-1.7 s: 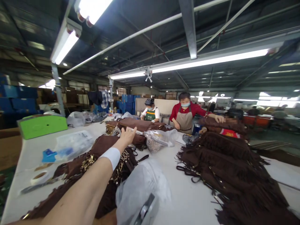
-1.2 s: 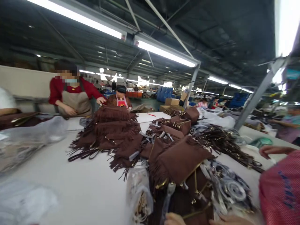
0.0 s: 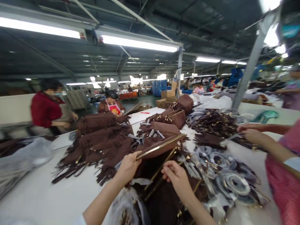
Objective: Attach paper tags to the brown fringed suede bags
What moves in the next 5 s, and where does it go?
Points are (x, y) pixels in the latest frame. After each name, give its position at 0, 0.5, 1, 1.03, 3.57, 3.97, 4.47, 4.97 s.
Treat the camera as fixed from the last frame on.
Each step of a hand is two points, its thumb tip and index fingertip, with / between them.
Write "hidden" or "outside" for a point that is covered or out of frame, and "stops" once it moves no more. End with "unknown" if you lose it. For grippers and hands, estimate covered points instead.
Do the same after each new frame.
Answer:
brown fringed suede bag: (157, 152) (64, 220) outside outside outside hidden hidden hidden
left hand: (140, 162)/(144, 153) outside/(53, 222) outside outside unknown
right hand: (163, 166)/(163, 169) outside outside outside outside outside outside outside

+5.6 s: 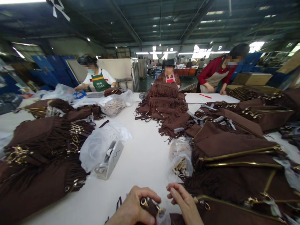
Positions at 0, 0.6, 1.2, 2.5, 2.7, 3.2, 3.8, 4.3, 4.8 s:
brown fringed suede bag: (149, 216) (145, 210) (144, 209) (140, 218) (142, 213) (143, 215) (143, 212) (143, 216) (144, 220)
brown paper tag with string: hidden hidden hidden hidden hidden (163, 174) (153, 205) hidden hidden
left hand: outside/(160, 205) outside/(157, 194) (154, 221)/(156, 188) (152, 199)/(152, 195) (150, 197)/(148, 194) (151, 199)/(154, 191) (152, 190)/(153, 186) (152, 192)/(156, 189) (155, 194)/(160, 193)
right hand: (172, 190)/(167, 190) (156, 199)/(153, 187) (161, 190)/(160, 191) (164, 192)/(164, 191) (168, 186)/(168, 186) (182, 172)/(183, 170) (157, 188)/(157, 188) (155, 188)/(155, 186) (157, 189)/(162, 191)

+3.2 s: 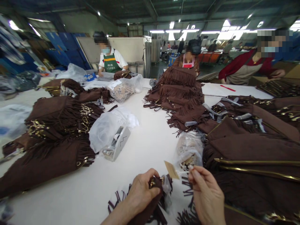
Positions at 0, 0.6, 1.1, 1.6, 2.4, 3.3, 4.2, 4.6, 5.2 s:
brown fringed suede bag: (146, 205) (146, 202) (146, 206) (147, 210) (148, 210) (147, 210) (148, 211) (149, 208) (151, 209)
brown paper tag with string: (172, 170) (158, 199) hidden hidden hidden (164, 194) hidden hidden hidden
left hand: (156, 192)/(159, 184) (157, 182)/(159, 179) (157, 185)/(162, 182) (160, 187)/(166, 187) (158, 183)/(160, 186) (158, 185)/(159, 182) (161, 191)/(161, 179) (163, 177)/(164, 186) (165, 175)/(164, 181)
right hand: (195, 173)/(195, 170) (163, 183)/(163, 182) (161, 182)/(161, 180) (164, 185)/(169, 187) (169, 188)/(165, 184) (168, 185)/(165, 188) (167, 186)/(165, 184) (170, 191)/(167, 188) (176, 187)/(172, 182)

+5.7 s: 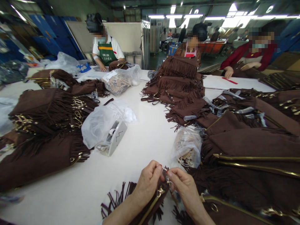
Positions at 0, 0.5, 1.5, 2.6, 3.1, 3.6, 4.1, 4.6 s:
brown paper tag with string: (175, 200) (175, 201) (173, 201) (173, 201) (173, 203) (173, 202) (169, 190) (167, 189)
left hand: (161, 167)/(162, 174) (171, 176)/(168, 179) (166, 175)/(165, 181) (166, 174)/(164, 180) (165, 175)/(163, 181) (166, 175)/(166, 179) (159, 167)/(158, 167) (161, 164)/(160, 164)
right hand: (169, 171)/(167, 180) (169, 168)/(167, 173) (167, 173)/(168, 178) (166, 174)/(166, 179) (167, 174)/(166, 177) (169, 175)/(169, 179) (174, 183)/(171, 178) (162, 188)/(166, 174)

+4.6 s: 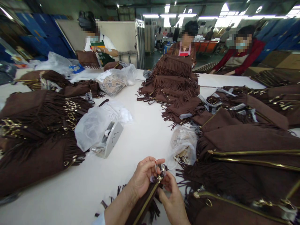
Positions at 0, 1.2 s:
brown paper tag with string: (163, 188) (171, 169)
left hand: (156, 163)/(155, 163) (168, 173)/(170, 165)
right hand: (158, 187)/(162, 173) (175, 161)/(170, 166)

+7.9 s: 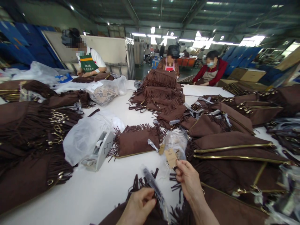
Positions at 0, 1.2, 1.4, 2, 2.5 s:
brown fringed suede bag: hidden outside outside outside (125, 220)
brown paper tag with string: (171, 158) (164, 201) (162, 210) (168, 202) (166, 193)
right hand: (177, 161)/(178, 166) (154, 202)/(148, 197) (161, 202)/(157, 203) (172, 207)/(170, 210) (166, 204)/(164, 203)

